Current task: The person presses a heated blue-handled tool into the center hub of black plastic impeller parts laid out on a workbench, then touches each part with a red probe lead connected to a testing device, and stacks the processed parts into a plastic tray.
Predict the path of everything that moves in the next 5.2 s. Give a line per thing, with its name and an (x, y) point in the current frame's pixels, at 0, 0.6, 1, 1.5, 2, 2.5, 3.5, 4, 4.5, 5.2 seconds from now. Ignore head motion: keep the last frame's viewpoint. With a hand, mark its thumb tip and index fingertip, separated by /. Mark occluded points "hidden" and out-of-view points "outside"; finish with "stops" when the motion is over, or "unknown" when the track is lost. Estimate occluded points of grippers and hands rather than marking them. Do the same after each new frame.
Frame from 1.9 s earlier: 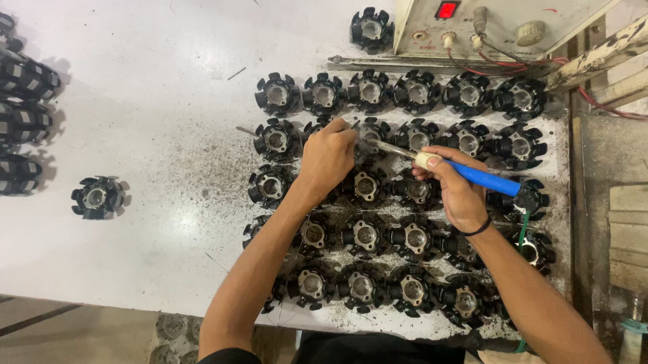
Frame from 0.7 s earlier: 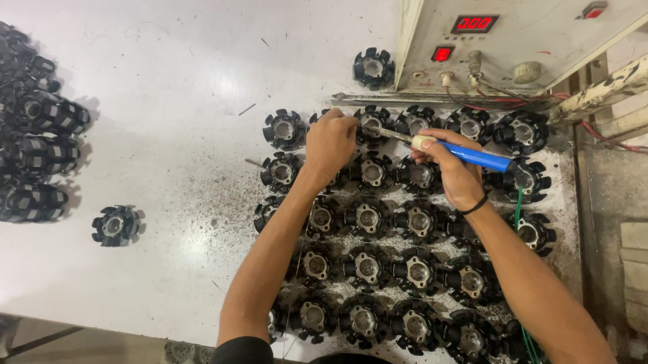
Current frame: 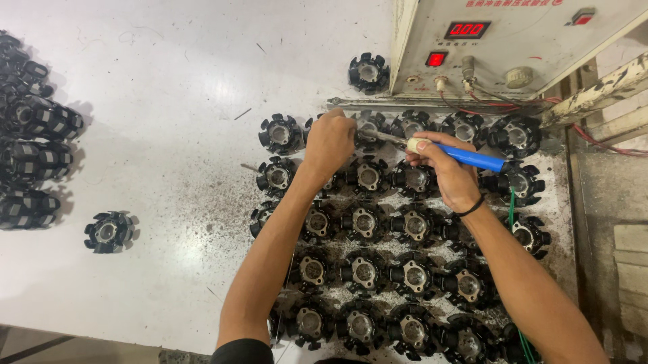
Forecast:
blue-handled soldering iron: (439, 150) (439, 149) (503, 159) (502, 160) (495, 159) (494, 160) (540, 185) (498, 220) stops
thin solder wire: (292, 261) (292, 263) (304, 269) hidden hidden hidden hidden hidden hidden hidden
left hand: (350, 128)/(353, 129) (351, 127)/(352, 128) (367, 90)/(387, 87) (404, 134)/(411, 122) (403, 131)/(410, 127) (400, 128)/(406, 127) (395, 153)/(398, 147) (401, 182)/(404, 178) (400, 178)/(405, 177) (397, 183)/(400, 179)
right hand: (423, 145)/(415, 136) (424, 143)/(416, 134) (490, 149)/(481, 140) (486, 151)/(478, 143) (483, 150)/(474, 143) (481, 150)/(473, 143) (522, 174)/(512, 162) (484, 210)/(476, 198) stops

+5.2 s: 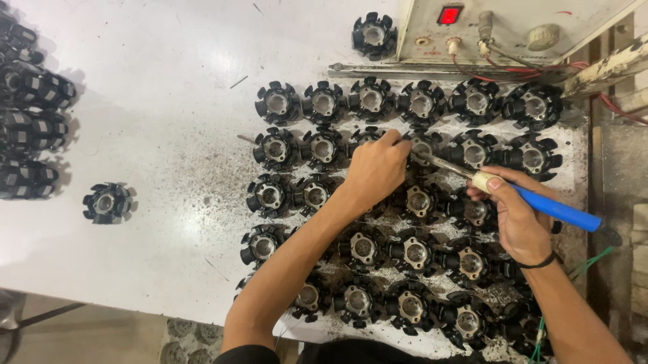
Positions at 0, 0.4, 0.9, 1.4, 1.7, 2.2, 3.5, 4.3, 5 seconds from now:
blue-handled soldering iron: (510, 191) (535, 239) (505, 262) (505, 258) (509, 259) (510, 260) (501, 327) (503, 327) outside
left hand: (400, 155)/(403, 150) (392, 189)/(394, 184) (392, 210)/(399, 204) (395, 212)/(401, 207) (395, 210)/(400, 207) (390, 212)/(399, 203) (393, 266)/(400, 258) (393, 265)/(401, 258) (390, 319)/(402, 308)
right hand: (494, 182)/(484, 171) (513, 224)/(502, 216) (492, 248)/(484, 233) (492, 247)/(481, 234) (496, 244)/(487, 231) (493, 247)/(484, 234) (487, 312)/(477, 293) (491, 315)/(482, 297) outside/(503, 359)

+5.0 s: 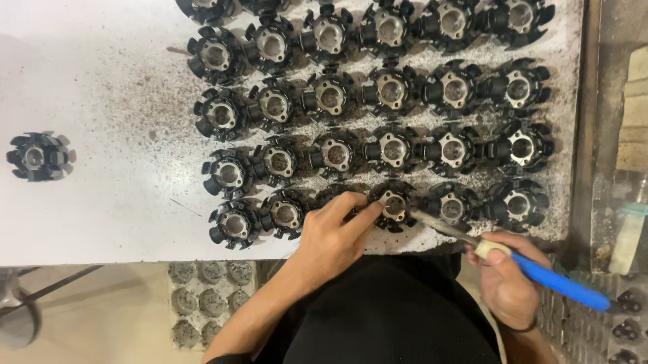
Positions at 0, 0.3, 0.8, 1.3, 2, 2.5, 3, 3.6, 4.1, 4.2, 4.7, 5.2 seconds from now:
blue-handled soldering iron: (516, 263) (488, 267) (486, 264) (488, 266) (494, 264) (553, 293) (548, 280) (551, 284) (551, 286) (554, 286) (562, 214) (565, 199)
left hand: (368, 216)/(378, 200) (368, 225)/(374, 212) (369, 229)/(377, 211) (367, 229)/(375, 207) (370, 224)/(377, 206) (436, 216)/(460, 196) (432, 224)/(449, 206) (432, 226)/(447, 203) (432, 221)/(448, 201) (432, 222)/(450, 201) (439, 151)/(464, 128) (440, 158)/(450, 144)
right hand: (496, 251)/(488, 236) (467, 256)/(461, 239) (463, 252)/(457, 235) (466, 255)/(459, 237) (473, 252)/(468, 237) (533, 277)/(523, 263) (526, 265)/(518, 253) (528, 271)/(519, 257) (528, 275)/(518, 259) (533, 273)/(526, 257) (540, 198)/(530, 191) (540, 184)/(531, 180)

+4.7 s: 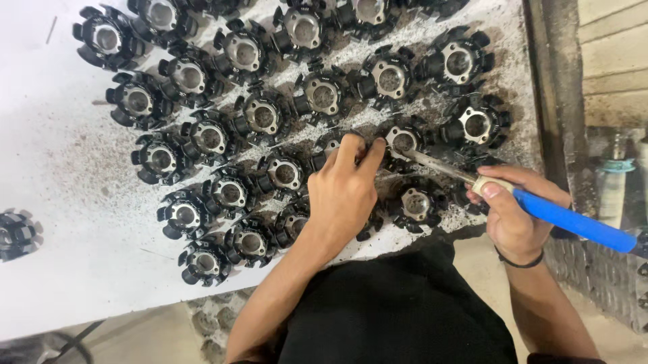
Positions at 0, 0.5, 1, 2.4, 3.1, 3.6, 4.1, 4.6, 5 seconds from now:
blue-handled soldering iron: (519, 199) (520, 182) (520, 189) (511, 111) (512, 103) (513, 103) (551, 36) (489, 24) (487, 12)
left hand: (367, 164)/(385, 136) (376, 166)/(384, 149) (373, 174)/(383, 151) (360, 100)/(364, 92) (360, 96)/(366, 88) (356, 104)/(365, 90) (377, 64)/(409, 30) (334, 16)/outside (341, 6)/(344, 1)
right hand: (493, 186)/(485, 178) (491, 170)/(483, 165) (495, 177)/(487, 171) (477, 96)/(471, 89) (482, 91)/(472, 85) (487, 88)/(477, 82) (507, 21)/(496, 16) (461, 4)/outside outside

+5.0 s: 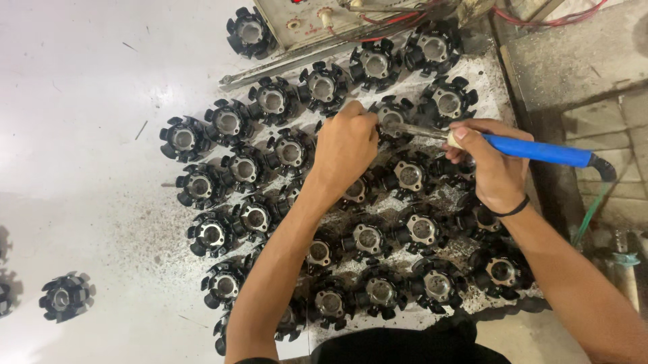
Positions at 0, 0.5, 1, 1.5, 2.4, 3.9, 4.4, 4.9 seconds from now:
blue-handled soldering iron: (486, 143) (487, 143) (487, 145) (467, 81) (460, 85) (470, 78) (529, 95) (526, 94)
thin solder wire: (308, 283) (309, 282) (316, 275) (297, 235) (299, 234) (311, 226) (318, 230) (329, 218)
left hand: (371, 130)/(374, 127) (366, 138)/(370, 132) (364, 138)/(370, 128) outside (348, 71)/(351, 69) (348, 71)/(353, 63) (425, 46)/(419, 25) (412, 53)/(418, 49)
right hand: (462, 131)/(454, 128) (467, 131)/(458, 126) (464, 133)/(454, 128) (443, 66)/(439, 62) (437, 71)/(431, 67) (450, 65)/(445, 60) (515, 72)/(508, 66) (510, 75)/(503, 70)

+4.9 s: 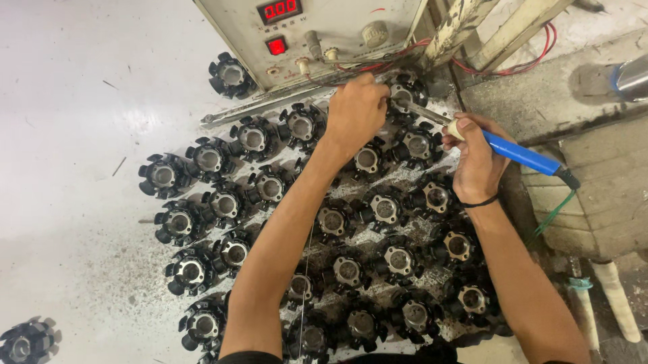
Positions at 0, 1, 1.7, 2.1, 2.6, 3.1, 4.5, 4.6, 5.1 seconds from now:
blue-handled soldering iron: (482, 139) (484, 137) (510, 204) (505, 201) (501, 202) (503, 203) (527, 261) stops
thin solder wire: (309, 253) (315, 260) (308, 303) (314, 293) (313, 294) (312, 302) hidden hidden hidden
left hand: (382, 100)/(387, 96) (380, 100)/(385, 99) (398, 163)/(399, 151) (396, 153)/(401, 151) (399, 151)/(408, 148) (402, 150)/(407, 150) (421, 210)/(424, 205) (421, 213)/(425, 206) (419, 207)/(427, 202)
right hand: (467, 122)/(461, 117) (471, 120)/(465, 116) (493, 187)/(487, 180) (489, 185)/(481, 177) (488, 184)/(477, 178) (491, 184)/(483, 177) (514, 245)/(504, 234) stops

